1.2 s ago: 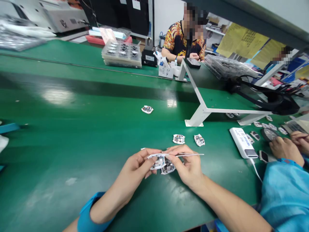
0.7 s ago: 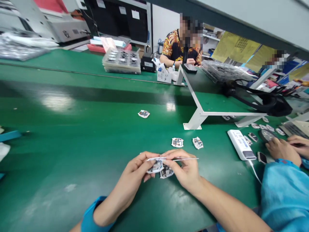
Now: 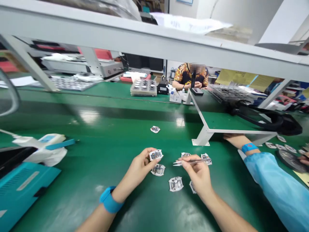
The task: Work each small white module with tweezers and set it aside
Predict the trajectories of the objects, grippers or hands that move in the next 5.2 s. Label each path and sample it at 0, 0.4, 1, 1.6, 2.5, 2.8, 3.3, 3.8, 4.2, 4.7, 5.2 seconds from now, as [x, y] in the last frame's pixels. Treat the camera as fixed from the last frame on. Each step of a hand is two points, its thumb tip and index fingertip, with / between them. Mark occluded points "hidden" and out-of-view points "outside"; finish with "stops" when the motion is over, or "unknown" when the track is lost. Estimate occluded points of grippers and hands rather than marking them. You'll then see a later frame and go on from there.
metal tweezers: [189, 162] [190, 166] [196, 162] [192, 162] [189, 165] [187, 163] [189, 165] [186, 163] [186, 162] [189, 162] [190, 165]
small white module: [156, 155] [127, 147] stops
small white module: [155, 130] [155, 130] [157, 131] [173, 166] [167, 169] [168, 170] [167, 168] stops
left hand: [160, 157]/[158, 152] [132, 145]/[128, 141] [160, 133]/[154, 130] [176, 176]/[174, 160] [169, 167]/[174, 166] [170, 169]/[175, 168] [170, 166]/[175, 167] [174, 173]/[175, 167] [174, 176]/[175, 167] [174, 175]/[175, 166] [173, 168]/[173, 166]
right hand: [183, 161]/[183, 161] [180, 167]/[179, 166] [185, 161]/[184, 160] [180, 162]/[180, 161] [177, 167]/[177, 166] [178, 162]/[179, 166] [176, 168]/[177, 167] [178, 163]/[180, 164] [178, 162]/[180, 163] [179, 162]/[180, 163] [177, 165]/[177, 167]

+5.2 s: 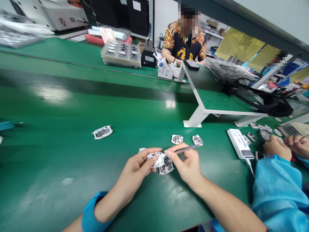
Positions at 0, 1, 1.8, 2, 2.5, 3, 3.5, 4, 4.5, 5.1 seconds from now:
metal tweezers: [182, 150] [180, 149] [180, 148] [180, 148] [180, 148] [180, 150] [184, 165] [183, 154] [180, 151] [181, 152]
left hand: [162, 155]/[163, 152] [158, 154]/[163, 154] [160, 160]/[164, 155] [160, 162]/[165, 154] [160, 159]/[165, 154] [158, 152]/[162, 156] [159, 152]/[160, 158] [159, 153]/[161, 158] [159, 153]/[159, 159] [159, 152]/[159, 159]
right hand: [167, 151]/[167, 154] [167, 150]/[168, 152] [167, 150]/[169, 150] [167, 151]/[169, 151] [166, 151]/[168, 151] [166, 152]/[167, 151] [165, 164]/[163, 165] [167, 156]/[167, 156] [166, 154]/[167, 154] [166, 156]/[168, 153]

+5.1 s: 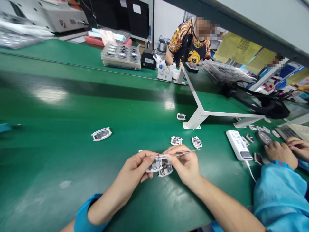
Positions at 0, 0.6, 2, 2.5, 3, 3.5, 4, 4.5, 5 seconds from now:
metal tweezers: [181, 153] [180, 157] [181, 152] [178, 167] [178, 167] [175, 167] [174, 165] [179, 162] [181, 148]
small white module: [102, 134] [102, 134] [102, 134] [102, 134] [100, 129] [88, 100] stops
small white module: [154, 165] [154, 165] [143, 155] [124, 137] [114, 135] [121, 115] [139, 110] stops
small white module: [181, 117] [181, 117] [181, 117] [181, 117] [181, 117] [181, 117] [181, 117] [175, 111] [166, 160]
left hand: [159, 154]/[158, 161] [160, 155]/[160, 160] [153, 154]/[153, 147] [126, 135]/[121, 135] [117, 136]/[106, 137] [124, 125]/[125, 119] [156, 119]/[155, 111] [169, 118]/[166, 114] [158, 153]/[160, 146]
right hand: [166, 157]/[168, 155] [165, 159]/[165, 161] [169, 153]/[168, 153] [163, 169]/[162, 167] [163, 169]/[162, 168] [162, 168]/[160, 169] [161, 166]/[161, 166] [165, 162]/[166, 160] [172, 148]/[172, 148]

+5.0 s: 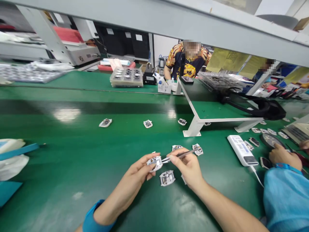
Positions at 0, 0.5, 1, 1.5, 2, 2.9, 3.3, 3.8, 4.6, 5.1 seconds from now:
metal tweezers: [179, 156] [175, 158] [178, 167] [177, 157] [176, 157] [179, 159] [180, 159] [179, 162] [178, 158] [177, 157]
small white module: [155, 163] [143, 167] [143, 168] [149, 167] [151, 166] [151, 165] [151, 165] [151, 166] [154, 166] [154, 166]
left hand: [158, 162]/[161, 155] [158, 170]/[163, 160] [159, 167]/[163, 161] [161, 172]/[164, 163] [162, 174]/[164, 163] [161, 172]/[164, 162] [160, 170]/[163, 162] [158, 165]/[161, 163] [158, 168]/[163, 165] [160, 171]/[164, 166]
right hand: [170, 156]/[171, 156] [167, 159]/[168, 160] [161, 171]/[162, 170] [166, 160]/[168, 161] [167, 158]/[170, 160] [167, 161]/[169, 161] [167, 161]/[167, 162] [165, 164]/[165, 164] [166, 160]/[167, 161] [165, 161]/[167, 162]

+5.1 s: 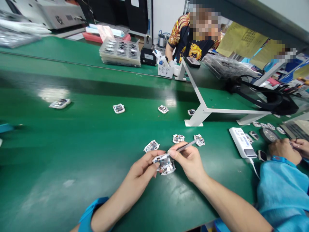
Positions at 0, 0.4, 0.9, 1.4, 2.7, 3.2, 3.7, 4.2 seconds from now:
metal tweezers: [182, 148] [181, 149] [182, 148] [182, 148] [184, 150] [183, 154] [185, 157] [181, 157]
small white module: [162, 160] [161, 161] [161, 161] [162, 161] [158, 164] [158, 165] [158, 168] [159, 167]
left hand: [162, 161]/[166, 156] [160, 158]/[165, 155] [161, 158]/[166, 156] [162, 163]/[167, 156] [161, 154]/[163, 157] [161, 154]/[162, 159] [161, 156]/[162, 160] [164, 157]/[163, 162]
right hand: [168, 151]/[170, 152] [168, 151]/[170, 152] [169, 151]/[170, 152] [169, 150]/[171, 152] [168, 153]/[169, 152] [167, 157]/[168, 157] [167, 161]/[167, 162] [167, 160]/[166, 162]

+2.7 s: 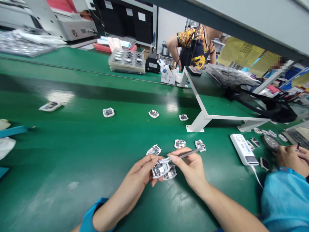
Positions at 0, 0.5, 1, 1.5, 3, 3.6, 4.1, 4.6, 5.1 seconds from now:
metal tweezers: [185, 155] [184, 159] [186, 162] [183, 162] [184, 161] [184, 158] [184, 158] [187, 153] [187, 145]
small white module: [161, 168] [160, 169] [160, 172] [161, 172] [160, 169] [159, 168] [160, 168] [162, 165] [135, 137]
left hand: [163, 158]/[165, 162] [163, 159]/[164, 163] [164, 160]/[164, 165] [166, 161]/[165, 166] [164, 162]/[165, 164] [164, 161]/[165, 163] [164, 162]/[165, 164] [168, 172]/[165, 160] [142, 138]/[138, 134]
right hand: [170, 157]/[171, 156] [169, 161]/[170, 161] [169, 165]/[170, 167] [169, 165]/[168, 166] [169, 162]/[169, 163] [170, 160]/[171, 161] [170, 161]/[170, 161] [173, 155]/[173, 155] [179, 146]/[178, 146]

